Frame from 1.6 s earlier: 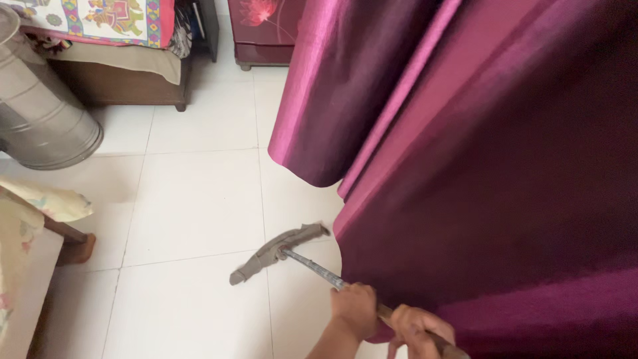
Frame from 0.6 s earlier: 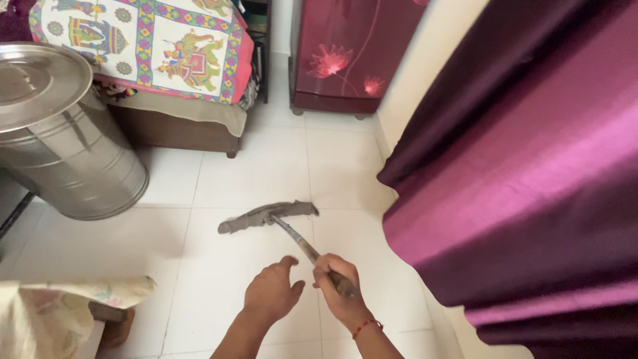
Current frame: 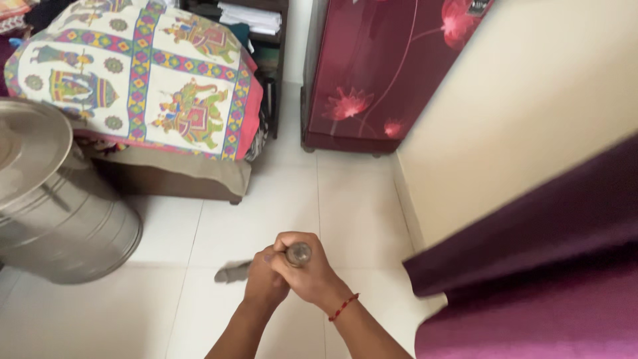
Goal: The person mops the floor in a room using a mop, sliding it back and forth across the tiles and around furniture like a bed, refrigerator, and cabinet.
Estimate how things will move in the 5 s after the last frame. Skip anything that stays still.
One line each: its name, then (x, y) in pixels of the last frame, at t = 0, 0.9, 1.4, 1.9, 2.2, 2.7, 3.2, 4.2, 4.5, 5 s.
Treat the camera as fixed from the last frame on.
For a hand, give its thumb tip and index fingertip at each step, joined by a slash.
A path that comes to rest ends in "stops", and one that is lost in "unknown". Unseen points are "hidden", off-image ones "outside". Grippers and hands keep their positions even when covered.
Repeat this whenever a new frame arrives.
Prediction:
long-handled mop with grey cloth: (269, 263) (313, 147) (342, 153) (389, 156) (401, 143) (379, 177) (249, 218) (397, 265) (463, 302) (350, 334)
left hand: (291, 260)/(290, 263) (327, 186)/(326, 185) (377, 198)/(368, 198) (412, 201)/(409, 195) (422, 182)/(423, 178) (435, 212)/(425, 210) (295, 243)/(291, 243) (457, 280)/(453, 278) (552, 314)/(532, 301) (418, 348)/(408, 345)
right hand: (270, 257)/(288, 267) (318, 191)/(331, 190) (377, 175)/(385, 186) (428, 187)/(432, 197) (433, 162)/(442, 170) (464, 196)/(474, 205) (309, 235)/(318, 231) (521, 268)/(514, 277) (592, 307)/(589, 316) outside

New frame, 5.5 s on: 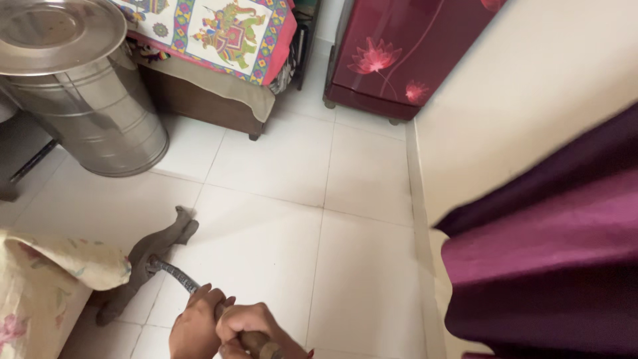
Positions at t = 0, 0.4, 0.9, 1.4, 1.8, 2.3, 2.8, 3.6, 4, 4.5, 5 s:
long-handled mop with grey cloth: (183, 279) (294, 302) outside outside outside outside outside outside (378, 284) (391, 207) (388, 161)
left hand: (230, 301)/(222, 300) (346, 328)/(338, 326) outside outside outside outside outside outside outside (455, 254)/(440, 238) (403, 191)/(414, 174)
right hand: (225, 340)/(230, 333) outside/(383, 355) outside outside outside outside outside outside (380, 321)/(374, 300) (386, 251)/(390, 237) (425, 150)/(420, 145)

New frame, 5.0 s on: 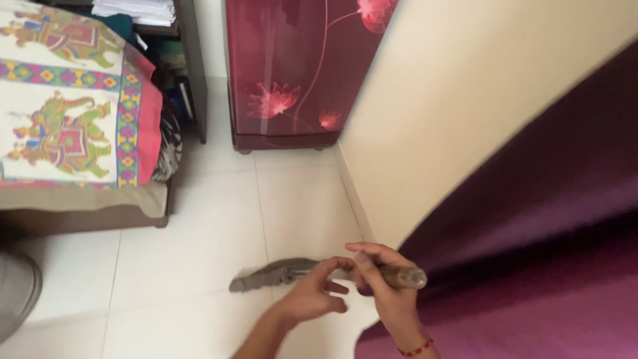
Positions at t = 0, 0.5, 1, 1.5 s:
long-handled mop with grey cloth: (319, 272) (280, 178) (271, 147) (340, 144)
left hand: (349, 302)/(355, 262) (299, 185)/(296, 187) (298, 183)/(292, 180) (372, 180)/(370, 175)
right hand: (357, 258)/(350, 250) (280, 137)/(292, 158) (298, 165)/(313, 169) (395, 153)/(406, 164)

